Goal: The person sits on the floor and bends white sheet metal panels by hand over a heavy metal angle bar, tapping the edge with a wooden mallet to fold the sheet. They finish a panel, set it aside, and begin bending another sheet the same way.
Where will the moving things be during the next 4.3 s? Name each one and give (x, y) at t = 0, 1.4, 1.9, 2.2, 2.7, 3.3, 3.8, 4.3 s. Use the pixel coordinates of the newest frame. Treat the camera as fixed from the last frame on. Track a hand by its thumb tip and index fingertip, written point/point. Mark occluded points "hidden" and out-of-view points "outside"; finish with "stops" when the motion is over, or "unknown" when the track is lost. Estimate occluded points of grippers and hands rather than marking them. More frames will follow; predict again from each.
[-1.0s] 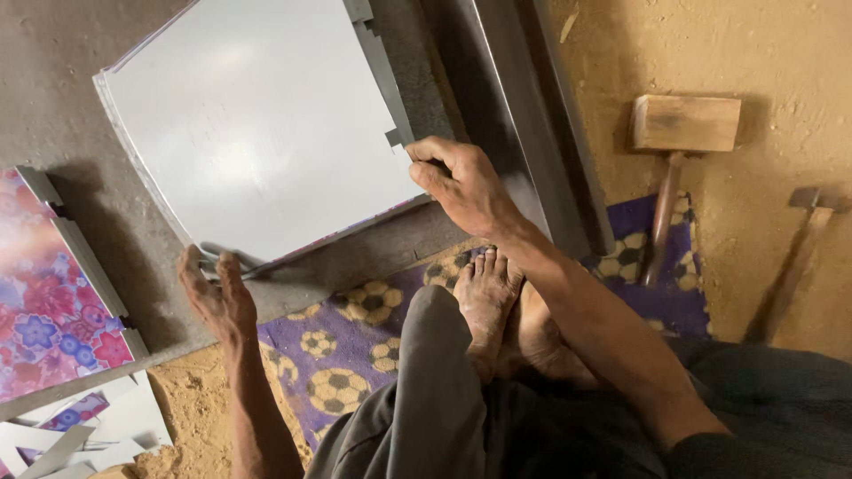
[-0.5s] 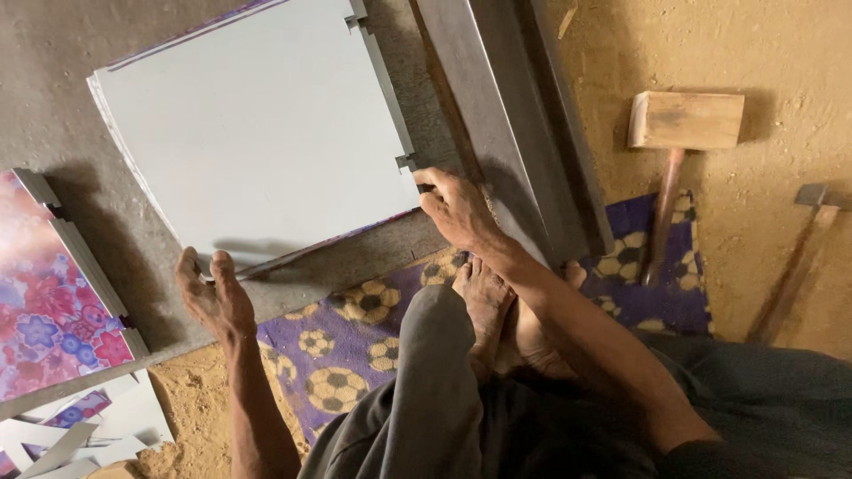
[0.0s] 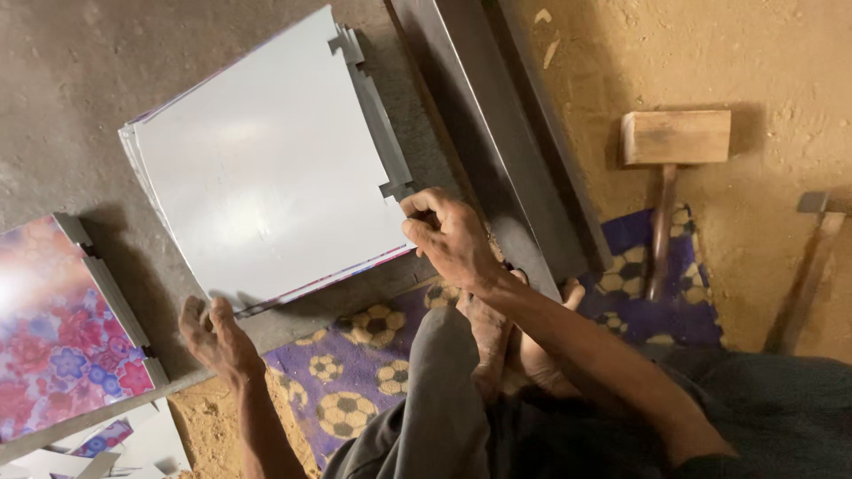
small stack of white notched sheet metal panels: (273, 170) (408, 168) (416, 161) (415, 163) (414, 163) (412, 167) (418, 171) (419, 175)
left hand: (217, 299)/(197, 295) (357, 303)/(316, 282) (373, 295)/(329, 276) (373, 295)/(327, 276) (363, 301)/(349, 290) (359, 300)/(351, 298) (343, 296)/(349, 302) (362, 320)/(343, 299)
right hand: (404, 224)/(405, 212) (583, 233)/(590, 198) (586, 255)/(594, 212) (580, 262)/(593, 217) (580, 263)/(593, 222) (581, 264)/(595, 224) (589, 249)/(591, 224) (583, 251)/(583, 227)

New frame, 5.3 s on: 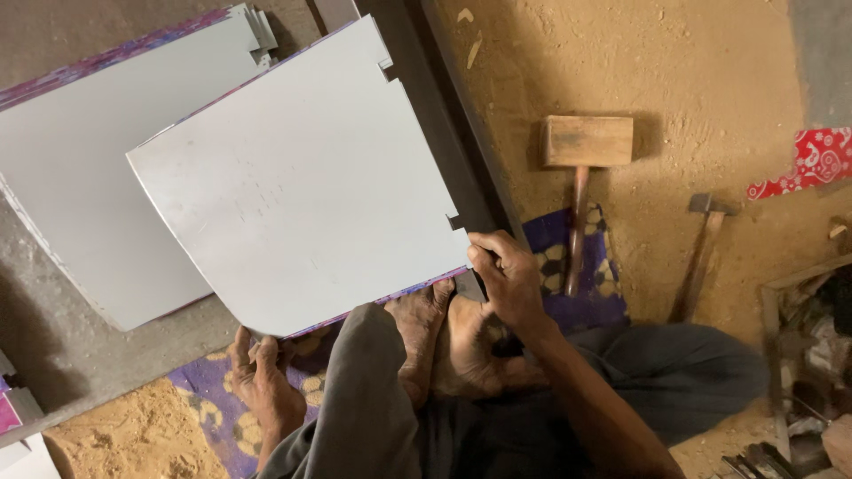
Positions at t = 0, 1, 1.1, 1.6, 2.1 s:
left hand: (269, 339)/(250, 320) (418, 235)/(443, 186) (412, 236)/(441, 186) (406, 233)/(435, 182) (408, 232)/(435, 179)
right hand: (472, 249)/(469, 237) (464, 252)/(466, 240) (464, 253)/(467, 243) (460, 252)/(461, 244) (562, 251)/(592, 223)

